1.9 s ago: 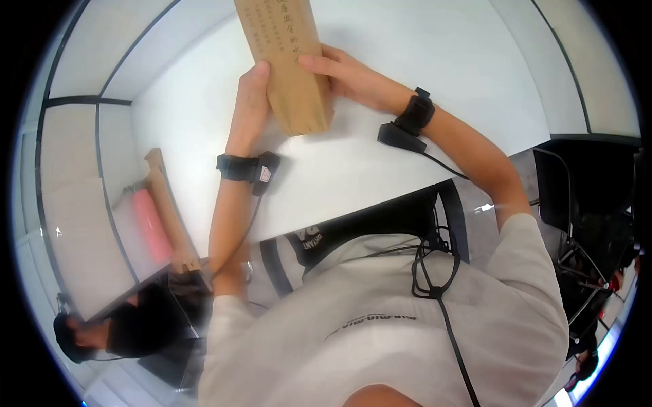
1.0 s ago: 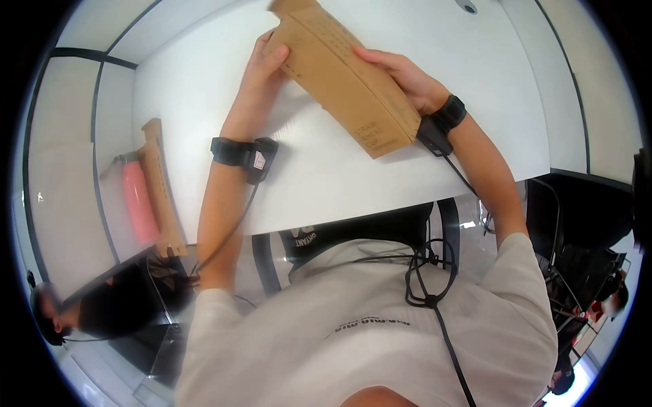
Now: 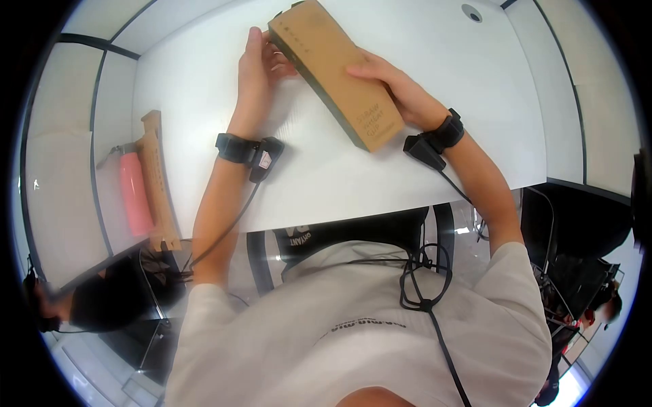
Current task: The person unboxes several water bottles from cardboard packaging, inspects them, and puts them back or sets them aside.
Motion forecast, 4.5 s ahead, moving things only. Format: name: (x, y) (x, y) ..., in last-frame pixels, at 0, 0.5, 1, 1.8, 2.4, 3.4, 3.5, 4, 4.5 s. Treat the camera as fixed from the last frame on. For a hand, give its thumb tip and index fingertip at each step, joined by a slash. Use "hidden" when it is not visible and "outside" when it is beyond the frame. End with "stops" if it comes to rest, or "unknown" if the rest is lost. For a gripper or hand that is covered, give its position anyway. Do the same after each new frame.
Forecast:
brown and green cardboard box: (338, 73) (341, 72) (346, 93) (346, 96) (346, 104) (363, 43) (364, 42) (366, 44) (371, 45)
left hand: (254, 27)/(289, 27) (261, 30)/(276, 26) (270, 36)/(300, 35) (294, 40)/(300, 29) (278, 37)/(301, 18) (329, 69)/(323, 32) (327, 70)/(323, 32) (307, 74)/(323, 33) (334, 78)/(333, 42)
right hand: (347, 67)/(329, 54) (351, 46)/(331, 62) (340, 68)/(327, 60) (337, 73)/(333, 67) (341, 62)/(327, 71) (389, 20)/(353, 24) (386, 21)/(354, 25) (394, 18)/(357, 21) (397, 14)/(360, 21)

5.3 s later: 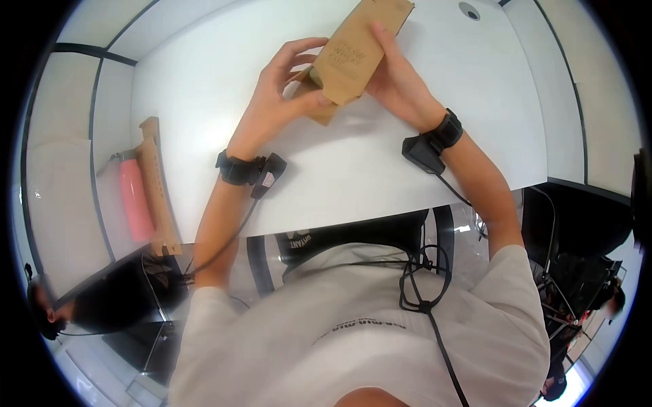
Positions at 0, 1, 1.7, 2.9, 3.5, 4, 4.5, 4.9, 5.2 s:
brown and green cardboard box: (357, 53) (357, 48) (367, 51) (393, 33) (373, 30) (349, 34) (329, 43) stops
light green bottle with gray cap: hidden hidden hidden hidden (336, 19) (289, 43) (267, 59) (249, 44) (252, 43)
left hand: (331, 94)/(326, 45) (344, 101)/(322, 40) (339, 96)/(332, 52) (311, 69)/(314, 51) (259, 52)/(260, 38) (314, 68)/(278, 16) (293, 50)/(274, 43) (254, 35)/(269, 47) (249, 37)/(267, 42)
right hand: (378, 22)/(350, 28) (382, 20)/(349, 26) (389, 17)/(354, 26) (391, 27)/outside (383, 40)/outside (379, 50)/outside (364, 59)/(371, 11) (366, 70)/(366, 10) (365, 68)/(369, 22)

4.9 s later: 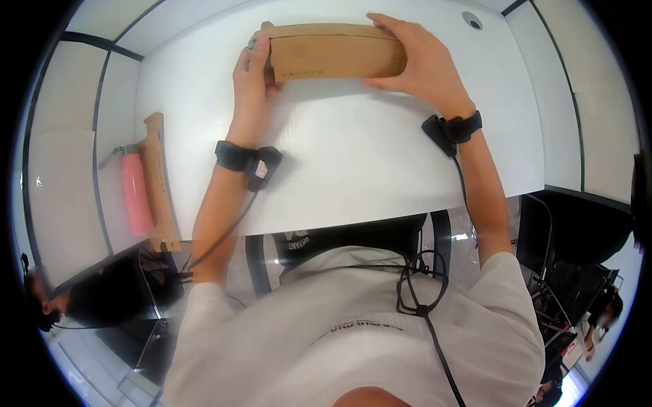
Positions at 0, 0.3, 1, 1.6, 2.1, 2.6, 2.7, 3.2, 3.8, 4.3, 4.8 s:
brown and green cardboard box: (336, 52) (335, 50) (338, 45) (346, 46) (394, 33) (361, 43) (357, 47) (349, 55) (328, 77) (330, 79) (326, 85)
light green bottle with gray cap: (259, 44) (260, 43) (265, 34) (207, 71) (248, 90) (267, 81) (276, 77) (284, 81) (295, 96) (295, 93) (311, 89)
left hand: (264, 35)/(278, 48) (259, 38)/(275, 43) (264, 38)/(278, 45) (152, 82)/(169, 59) (208, 51)/(238, 40) (220, 54)/(248, 40) (225, 51)/(253, 34) (230, 33)/(265, 30) (249, 38)/(288, 50) (239, 48)/(276, 47) (267, 37)/(275, 34)
right hand: (371, 75)/(374, 16) (370, 73)/(376, 29) (367, 71)/(380, 34) (368, 65)/(391, 35) (409, 18)/(381, 22) (370, 47)/(368, 28) (367, 49)/(367, 27) (364, 51)/(363, 30) (342, 80)/(336, 56) (343, 81)/(336, 57) (343, 86)/(330, 61)

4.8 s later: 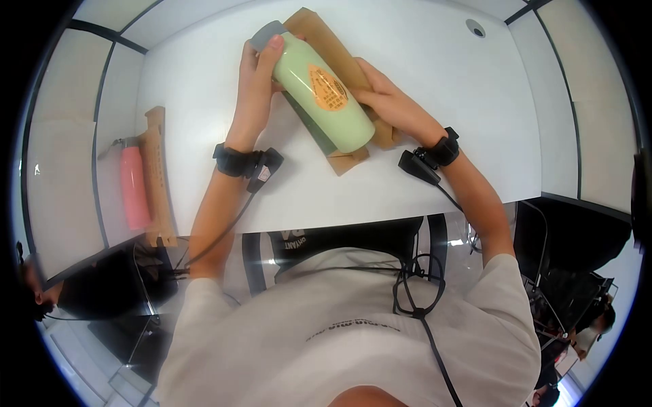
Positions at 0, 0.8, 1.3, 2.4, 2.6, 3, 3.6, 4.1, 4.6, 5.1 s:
brown and green cardboard box: (331, 86) (326, 92) (330, 83) (332, 69) (331, 69) (330, 68) (335, 69) (332, 73) stops
light green bottle with gray cap: (317, 90) (316, 89) (321, 75) (324, 63) (324, 63) (321, 63) (319, 62) (314, 65) (317, 65) (320, 64)
left hand: (277, 35)/(283, 33) (280, 35)/(286, 46) (287, 44)/(274, 32) (323, 61)/(298, 51) (323, 62)/(299, 51) (314, 59)/(299, 51) (305, 55)/(290, 40) (296, 54)/(301, 47) (299, 55)/(299, 48) (309, 55)/(299, 47)
right hand: (348, 88)/(336, 62) (341, 78)/(338, 65) (341, 95)/(339, 58) (340, 86)/(347, 47) (341, 82)/(347, 47) (369, 46)/(342, 46) (364, 50)/(343, 42) (362, 53)/(345, 41) (365, 51)/(342, 45) (370, 49)/(346, 43)

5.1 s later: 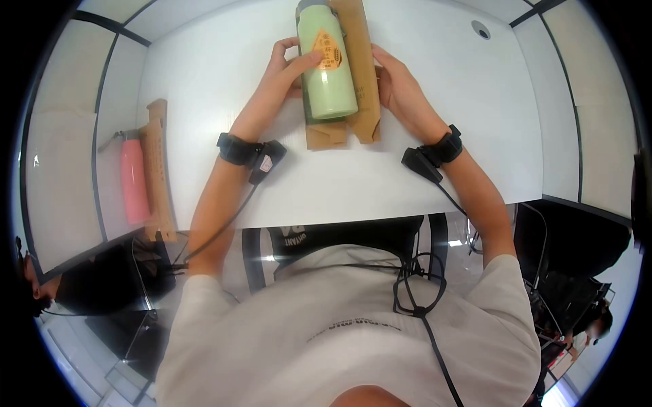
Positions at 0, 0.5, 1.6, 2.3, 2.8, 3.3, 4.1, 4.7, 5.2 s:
light green bottle with gray cap: (326, 60) (331, 67) (351, 64) (345, 69) stops
left hand: (316, 50)/(305, 42) (337, 65)/(300, 36) (290, 75)/(284, 49) (194, 138)/(170, 117) (124, 203)/(127, 194) (96, 241)/(94, 231) (98, 224)/(96, 220) (97, 238)/(93, 240) (112, 257)/(106, 268)
right hand: (377, 46)/(352, 40) (346, 76)/(347, 49) (348, 80)/(376, 36) (343, 81)/(362, 39) (344, 79)/(360, 45) (344, 79)/(362, 42) stops

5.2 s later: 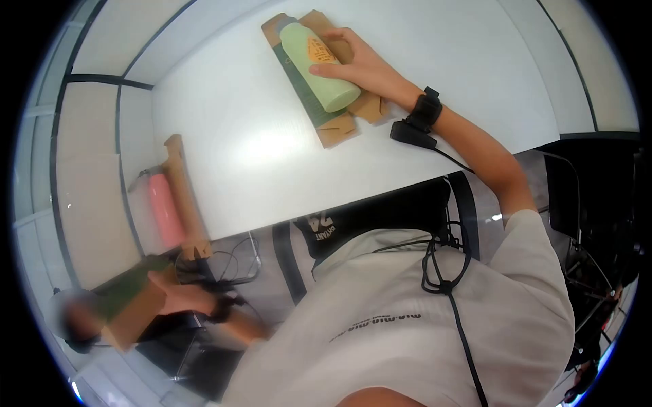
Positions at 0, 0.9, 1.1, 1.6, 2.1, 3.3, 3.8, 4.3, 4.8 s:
brown and green cardboard box: (320, 75) (320, 75) (320, 75) (320, 75) (320, 75) (305, 64) (301, 69) (237, 70) (218, 83)
light green bottle with gray cap: (317, 64) (332, 52) (334, 53) (297, 57) (297, 57) (284, 60) (280, 58) (221, 70) (204, 83)
brown and green cardboard box: (134, 303) (229, 46) (221, 51) (192, 60) (324, 44) (353, 29) (338, 41) (340, 38) (334, 43)
left hand: (150, 269)/(147, 281) (276, 54)/(227, 47) (258, 59)/(215, 51) (211, 63)/(189, 51) (269, 48)/(267, 43) (294, 65)/(262, 40) (312, 91)/(299, 64) (254, 83)/(236, 66) (234, 89)/(209, 71)
right hand: (313, 72)/(327, 34) (325, 61)/(344, 22) (327, 59)/(344, 20) (319, 41)/(327, 10) (325, 43)/(311, 36) (352, 11)/(333, 20) (342, 22)/(325, 33) (338, 27)/(322, 33) (336, 29)/(321, 37)

